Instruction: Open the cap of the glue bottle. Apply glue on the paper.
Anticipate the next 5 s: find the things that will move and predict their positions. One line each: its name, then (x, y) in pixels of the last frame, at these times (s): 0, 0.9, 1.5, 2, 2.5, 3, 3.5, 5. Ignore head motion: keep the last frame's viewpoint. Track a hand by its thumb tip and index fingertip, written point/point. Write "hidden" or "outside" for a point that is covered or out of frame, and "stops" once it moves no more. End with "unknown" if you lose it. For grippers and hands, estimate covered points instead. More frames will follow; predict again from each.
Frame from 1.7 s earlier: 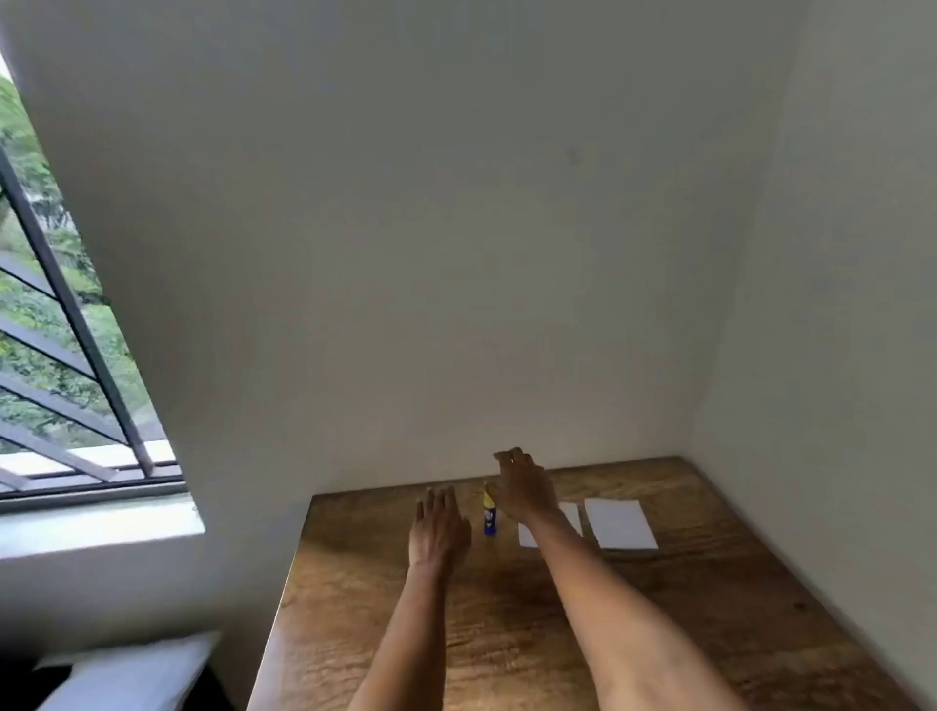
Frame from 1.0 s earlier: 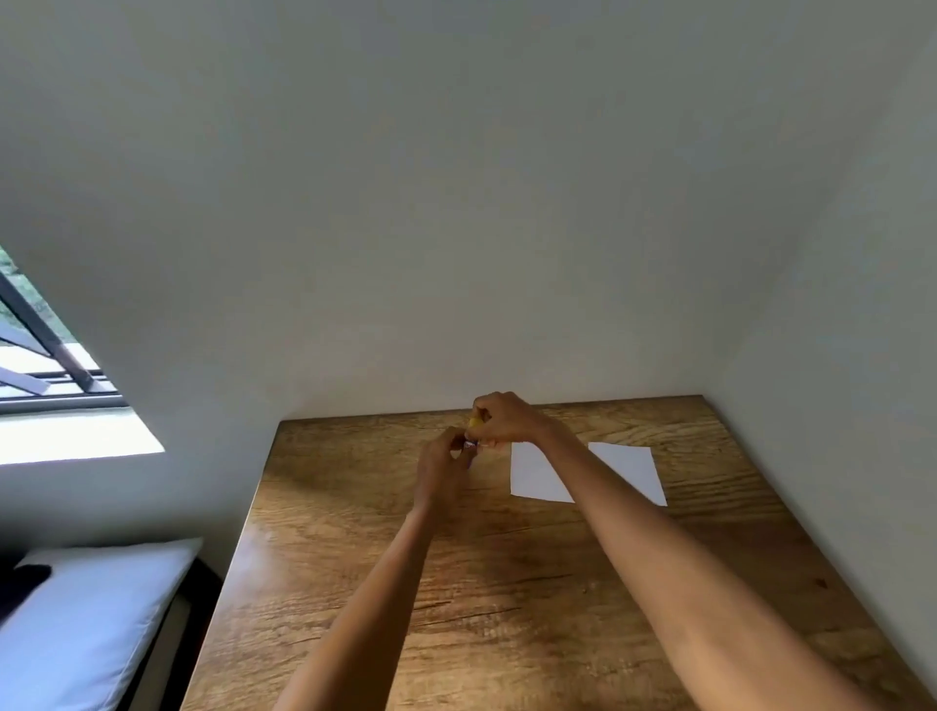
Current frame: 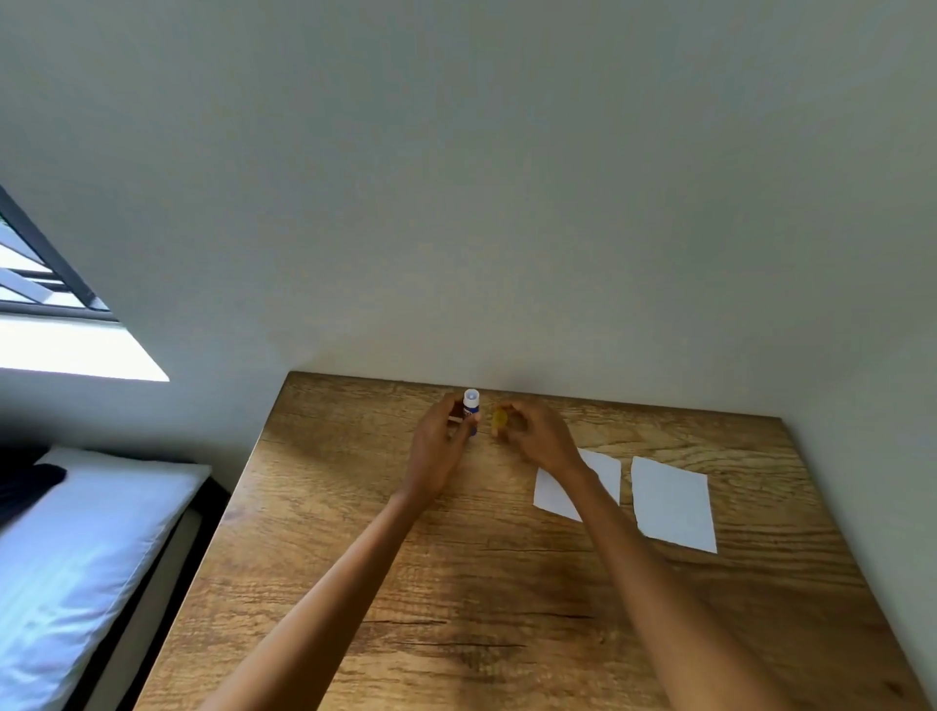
blue glue stick: (470, 410) (515, 350) (526, 332) (513, 338) (497, 364) (519, 375) (501, 359) (495, 358)
left hand: (473, 415)/(472, 403) (517, 344)/(517, 328) (522, 330)/(533, 312) (513, 335)/(518, 316) (497, 361)/(502, 342) (515, 373)/(521, 346) (504, 356)/(504, 343) (493, 356)/(501, 346)
right hand: (495, 428)/(496, 403) (527, 354)/(495, 360) (542, 336)/(501, 344) (526, 356)/(495, 352) (515, 363)/(482, 376) (524, 376)/(500, 388) (516, 377)/(489, 367) (503, 366)/(493, 414)

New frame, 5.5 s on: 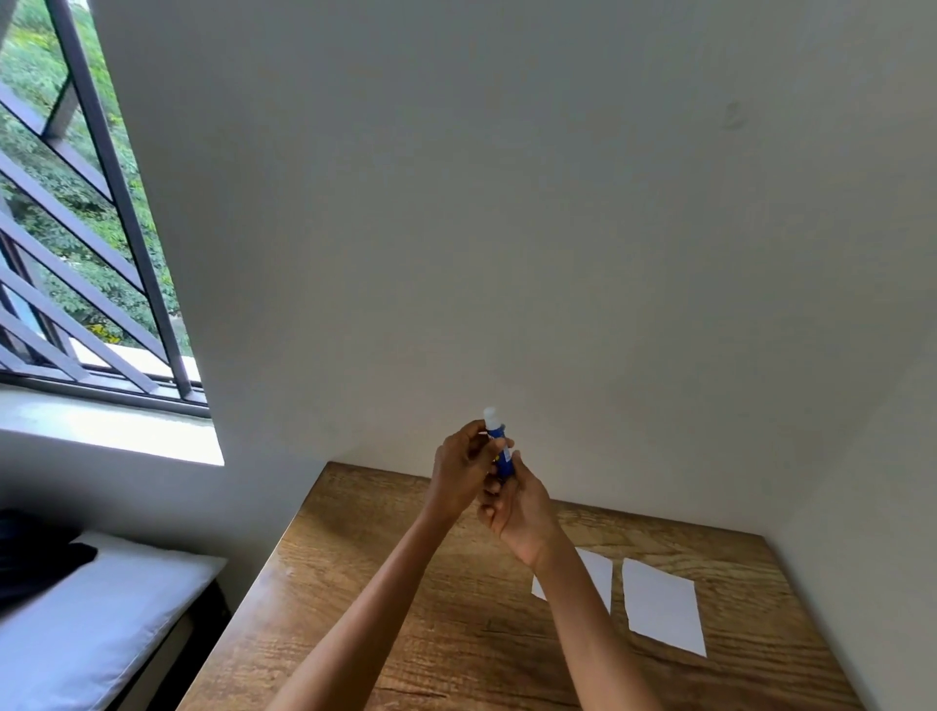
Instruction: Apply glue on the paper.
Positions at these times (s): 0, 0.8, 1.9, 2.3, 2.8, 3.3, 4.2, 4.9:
blue glue stick: (498, 443) (497, 481) (484, 525) (484, 525) (484, 525) (484, 525) (482, 517) (434, 541)
white paper square: (589, 579) (589, 579) (589, 579) (589, 579) (578, 576) (434, 592) (430, 600) (428, 602)
left hand: (497, 441)/(504, 433) (498, 484)/(509, 467) (490, 542)/(468, 502) (541, 574)/(536, 541) (540, 584)/(526, 548) (411, 634)/(407, 586) (405, 640)/(392, 592) (409, 640)/(393, 588)
right hand: (507, 452)/(487, 470) (502, 491)/(489, 491) (487, 542)/(493, 507) (575, 575)/(605, 550) (570, 592)/(602, 565) (477, 601)/(489, 581) (465, 520)/(467, 528) (415, 545)/(423, 542)

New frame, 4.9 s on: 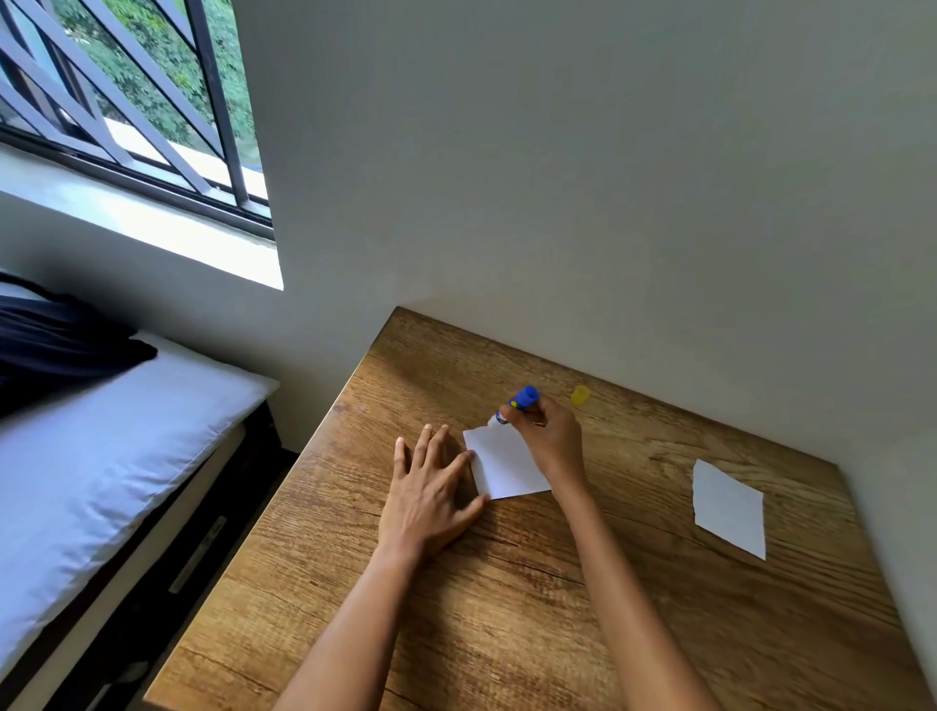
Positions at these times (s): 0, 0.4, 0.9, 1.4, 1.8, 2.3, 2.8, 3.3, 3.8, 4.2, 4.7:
blue glue stick: (515, 406) (481, 407) (526, 407) (585, 415) (556, 407) (541, 406) (558, 454) (546, 460) (497, 466) (548, 459) (515, 426)
left hand: (486, 491)/(468, 442) (486, 491)/(469, 439) (488, 491)/(470, 440) (485, 480)/(472, 438) (509, 462)/(512, 428) (507, 472)/(508, 436) (509, 472)/(507, 434) (467, 456)/(475, 432) (471, 470)/(467, 442) (467, 469)/(468, 441) (467, 474)/(453, 430)
right hand: (501, 407)/(507, 405) (464, 414)/(474, 410) (510, 411)/(519, 405) (577, 414)/(584, 409) (548, 408)/(554, 403) (529, 413)/(536, 405) (542, 460)/(551, 451) (536, 465)/(542, 450) (482, 476)/(490, 465) (533, 466)/(541, 450) (502, 432)/(513, 421)

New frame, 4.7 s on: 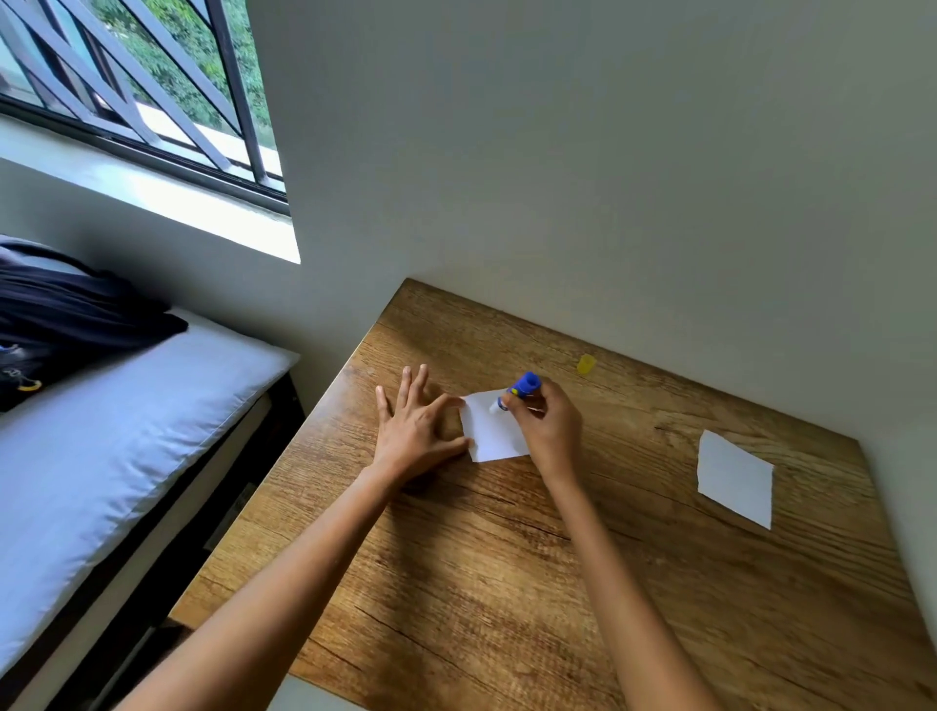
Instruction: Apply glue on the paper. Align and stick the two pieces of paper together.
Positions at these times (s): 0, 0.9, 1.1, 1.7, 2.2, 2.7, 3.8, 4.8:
blue glue stick: (517, 391) (481, 385) (482, 387) (498, 427) (499, 427) (546, 428) (631, 398) (630, 365)
left hand: (470, 437)/(458, 396) (475, 439)/(451, 389) (475, 440)/(453, 390) (466, 426)/(453, 390) (475, 434)/(454, 387) (473, 434)/(455, 387) (526, 399)/(540, 384) (637, 410)/(645, 386)
right hand: (502, 396)/(514, 386) (469, 393)/(479, 381) (467, 396)/(478, 383) (485, 434)/(495, 427) (482, 432)/(493, 430) (535, 427)/(545, 421) (615, 403)/(638, 386) (683, 424)/(702, 401)

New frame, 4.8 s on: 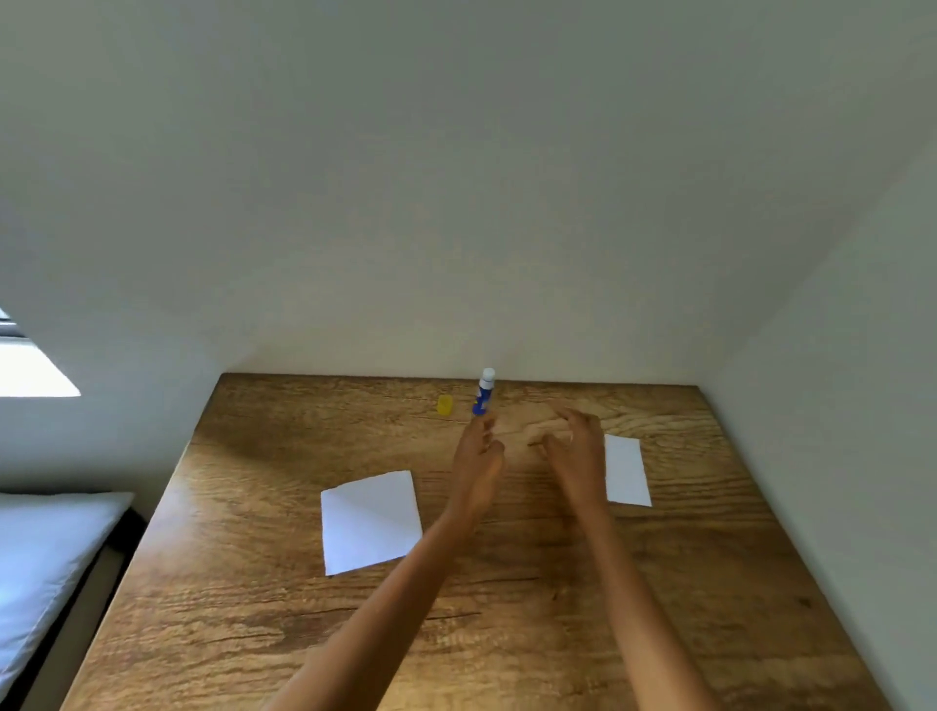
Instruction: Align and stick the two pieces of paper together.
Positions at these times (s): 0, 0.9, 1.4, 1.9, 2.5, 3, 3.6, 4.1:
white paper square: (622, 469) (578, 456) (442, 479) (378, 492) (370, 512) stops
left hand: (496, 441)/(498, 412) (552, 454)/(530, 447) (400, 493)/(409, 503) (329, 512)/(334, 524) (322, 521)/(322, 526) (324, 520)/(312, 523) (324, 518)/(322, 512) (328, 513)/(327, 503)
right hand: (544, 436)/(555, 406) (599, 477)/(597, 464) (469, 506)/(476, 506) (418, 506)/(421, 506) (407, 527)/(411, 532) (408, 529)/(410, 533) (422, 521)/(421, 514) (423, 523)/(419, 513)

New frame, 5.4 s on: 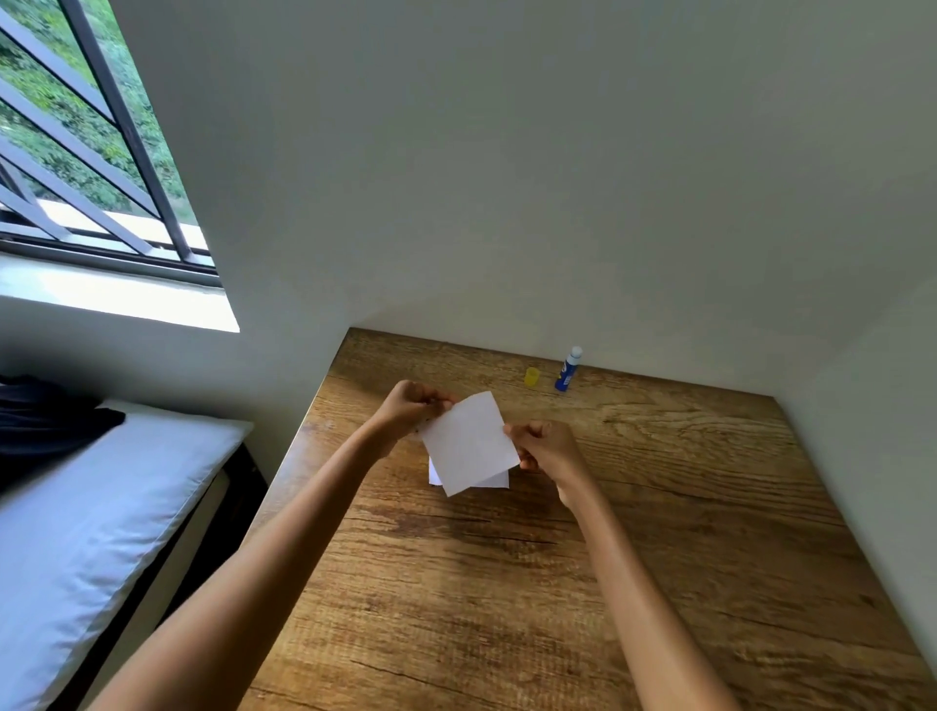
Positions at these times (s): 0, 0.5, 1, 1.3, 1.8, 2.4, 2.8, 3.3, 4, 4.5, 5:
left hand: (445, 404)/(457, 408) (443, 430)/(437, 427) (434, 432)/(429, 427) (435, 435)/(431, 428) (439, 434)/(436, 429) (440, 430)/(432, 423) (441, 434)/(432, 421) (465, 473)/(463, 446) (466, 475)/(457, 439) (465, 475)/(457, 439) (467, 473)/(442, 422)
right hand: (506, 425)/(501, 431) (507, 443)/(510, 446) (501, 451)/(504, 453) (501, 453)/(504, 455) (519, 448)/(514, 454) (511, 453)/(510, 456) (512, 454)/(515, 457) (519, 444)/(526, 455) (514, 464)/(537, 462) (518, 407)/(525, 416) (491, 440)/(499, 416)

